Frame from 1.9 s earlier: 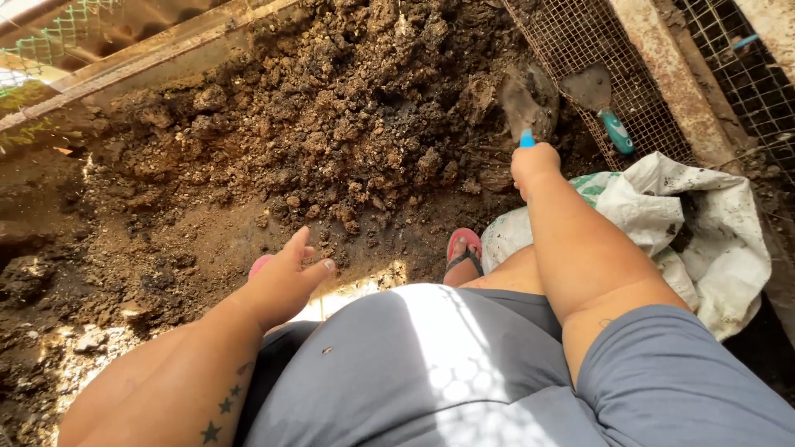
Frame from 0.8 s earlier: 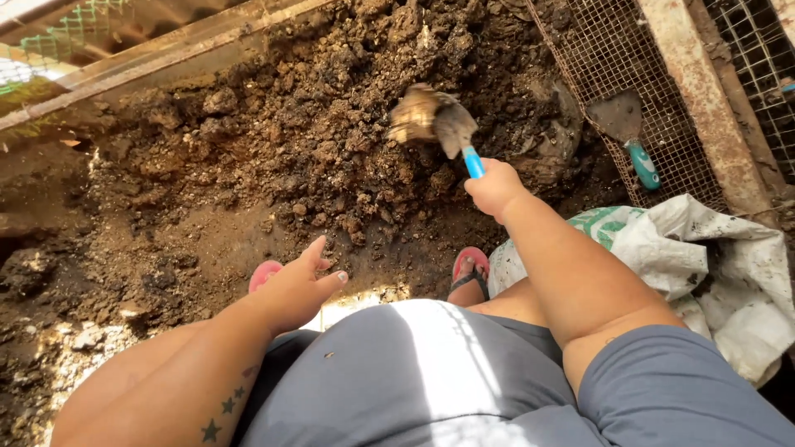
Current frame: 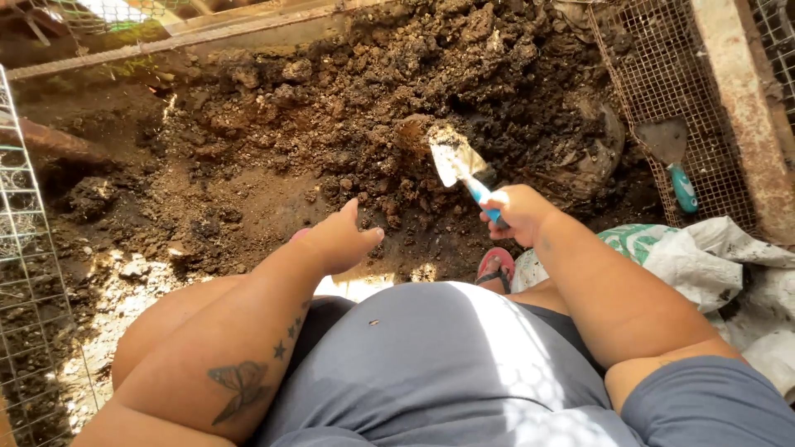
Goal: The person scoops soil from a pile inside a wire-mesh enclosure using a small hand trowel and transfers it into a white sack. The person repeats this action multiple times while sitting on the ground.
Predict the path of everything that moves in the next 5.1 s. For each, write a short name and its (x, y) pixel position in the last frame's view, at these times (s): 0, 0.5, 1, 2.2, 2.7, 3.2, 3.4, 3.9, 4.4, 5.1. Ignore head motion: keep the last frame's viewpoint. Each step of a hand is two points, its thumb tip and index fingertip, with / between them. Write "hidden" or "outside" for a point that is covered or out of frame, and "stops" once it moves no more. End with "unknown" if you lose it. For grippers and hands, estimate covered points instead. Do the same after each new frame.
hand trowel with blue handle: (465, 174) (442, 210) (437, 186) (432, 143) (431, 140) (434, 110) (430, 116) (439, 77) (434, 107) (627, 212)
large brown clod of soil: (417, 134) (417, 134) (417, 134) (417, 134) (441, 86) (448, 35) (441, 50) (452, 27) (470, 47) (753, 197)
left hand: (385, 236)/(356, 208) (380, 229)/(354, 199) (379, 235)/(356, 201) (440, 165)/(452, 181) (440, 173)/(446, 180) (435, 159)/(432, 160) (429, 149)/(435, 155) (442, 109)/(449, 115) (438, 157)/(426, 152) (588, 259)/(573, 257)
right hand: (485, 203)/(483, 205) (467, 241)/(473, 251) (447, 211)/(451, 215) (448, 146)/(439, 170) (480, 163)/(459, 182) (469, 184)/(457, 199) (459, 193)/(453, 206) (471, 192)/(462, 205) (476, 190)/(469, 188) (754, 321)/(765, 322)

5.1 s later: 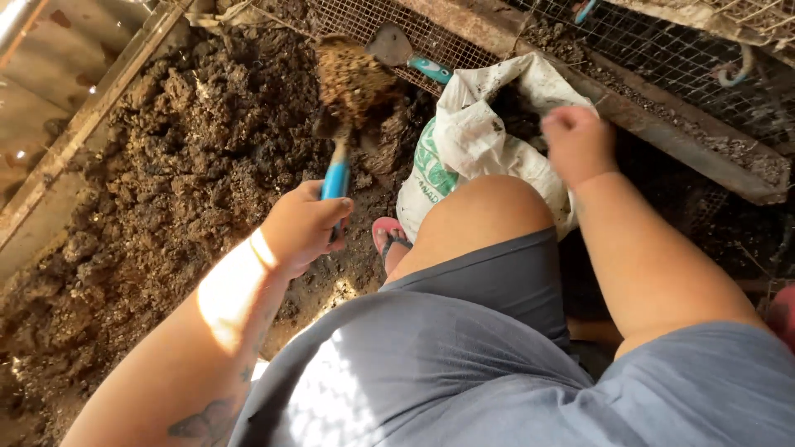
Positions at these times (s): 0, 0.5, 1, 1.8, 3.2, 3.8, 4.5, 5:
hand trowel with blue handle: (340, 147) (433, 134) (546, 140) (572, 126) (266, 166) (224, 101) (212, 156) (256, 158)
large brown clod of soil: (353, 79) (449, 66) (535, 82) (527, 120) hidden hidden hidden hidden
left hand: (349, 204)/(345, 209) (441, 190)/(437, 196) (332, 242)/(318, 230) (193, 301)/(198, 293) (189, 282)/(183, 272) (205, 278)/(203, 271) (207, 285)/(205, 274) (205, 292)/(201, 278)
right hand: (541, 119)/(553, 112) (417, 151)/(423, 163) (536, 151)/(540, 159) (571, 155)/(593, 157) (301, 184)/(298, 178) (259, 124)/(252, 98) (252, 181)/(240, 156) (301, 166)/(306, 159)

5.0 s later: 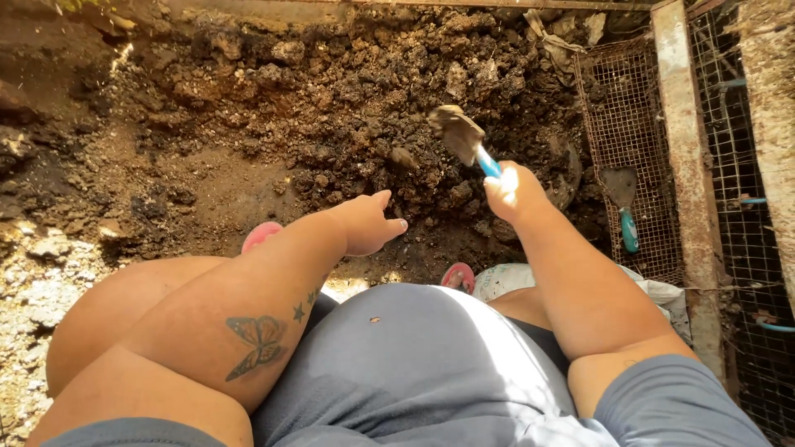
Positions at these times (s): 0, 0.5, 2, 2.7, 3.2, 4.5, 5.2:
hand trowel with blue handle: (471, 144) (445, 180) (452, 180) (462, 149) (490, 118) (434, 200) (458, 146)
left hand: (404, 222)/(386, 195) (394, 220)/(379, 198) (397, 221)/(380, 200) (402, 234)/(384, 209) (403, 243)/(385, 213) (387, 235)/(370, 204) (401, 241)/(384, 206)
right hand: (496, 187)/(496, 183) (457, 203)/(461, 205) (459, 199)/(463, 206) (475, 186)/(476, 184) (495, 179)/(507, 165) (436, 210)/(438, 216) (470, 186)/(468, 185)

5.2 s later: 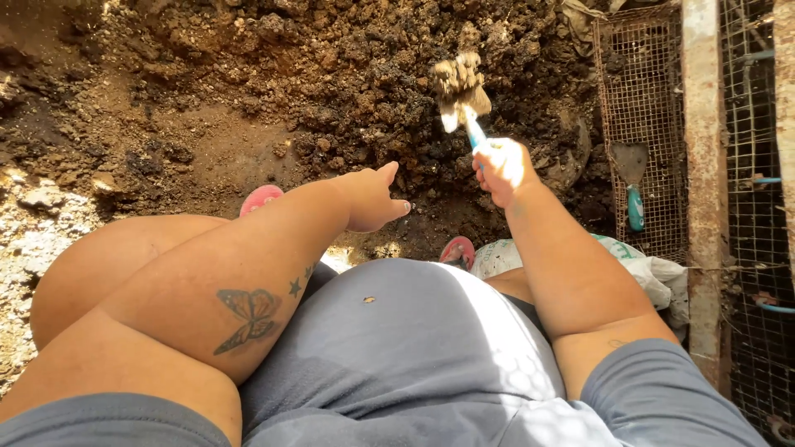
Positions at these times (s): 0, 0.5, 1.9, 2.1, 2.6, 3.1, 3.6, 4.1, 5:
hand trowel with blue handle: (467, 112) (481, 97) (444, 159) (442, 178) (418, 141) (432, 116) (458, 73) (467, 79) (452, 135)
left hand: (405, 202)/(389, 167) (404, 207)/(387, 170) (399, 200)/(384, 169) (399, 199)/(383, 169) (375, 203)/(389, 178) (398, 199)/(386, 171) (403, 203)/(386, 172) (411, 201)/(391, 174) (403, 203)/(383, 174)
right hand: (477, 155)/(476, 154) (496, 149)/(495, 154) (464, 190)/(465, 194) (469, 197)/(471, 201) (429, 162)/(431, 168) (446, 147)/(446, 154) (469, 156)/(477, 139) (462, 138)/(462, 147) (448, 175)/(451, 179)

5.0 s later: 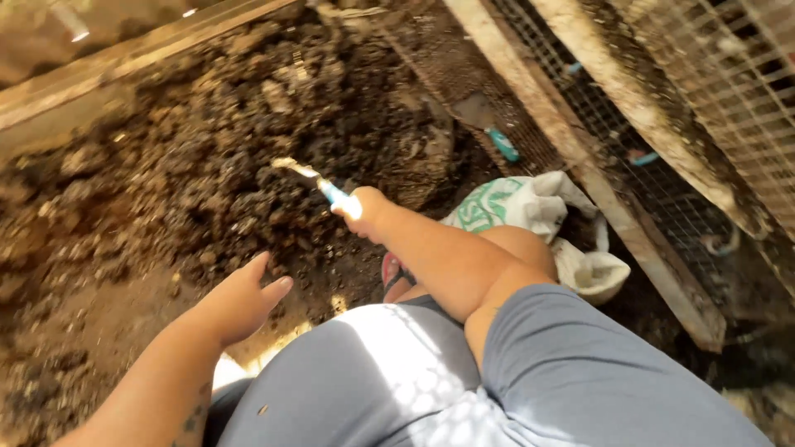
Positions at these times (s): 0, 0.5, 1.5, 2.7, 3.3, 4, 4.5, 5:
hand trowel with blue handle: (317, 180) (321, 167) (372, 173) (276, 92) (305, 97) (387, 170) (391, 197) (360, 207)
left hand: (290, 280)/(264, 261) (285, 276)/(254, 251) (258, 275)/(232, 266) (263, 312)/(239, 285) (283, 324)/(252, 300) (296, 324)/(272, 295) (289, 303)/(265, 277) (275, 292)/(255, 268)
right hand: (336, 215)/(343, 214) (350, 206)/(363, 206) (372, 206)/(377, 209) (333, 159)/(334, 149) (333, 167)/(341, 160) (402, 205)/(406, 206) (414, 221)/(415, 225) (369, 230)/(375, 231)

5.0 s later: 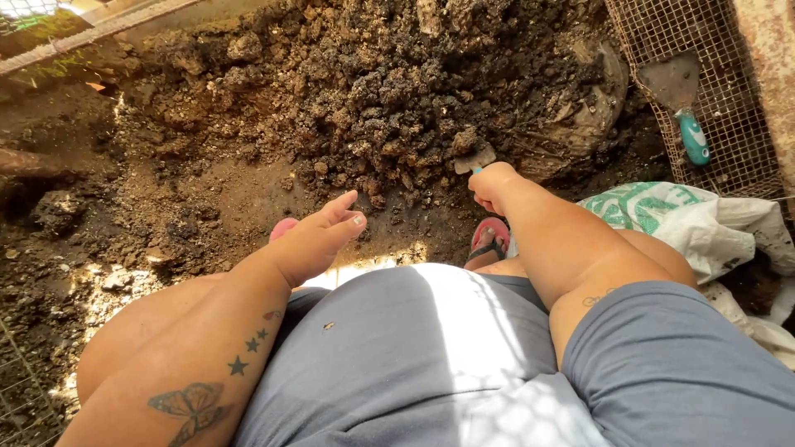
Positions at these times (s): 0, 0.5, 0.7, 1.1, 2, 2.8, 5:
hand trowel with blue handle: (475, 159) (438, 105) (425, 48) (402, 31) (502, 141) (485, 179) (436, 43)
left hand: (362, 225)/(353, 194) (359, 236)/(348, 200) (353, 243)/(345, 205) (362, 252)/(350, 214) (371, 269)/(360, 223) (367, 237)/(359, 205) (367, 273)/(360, 223)
right hand: (475, 187)/(481, 189) (449, 143)/(450, 154) (455, 80)/(462, 104) (433, 91)/(448, 76) (517, 181)/(524, 183) (494, 203)/(497, 212) (447, 122)/(454, 114)

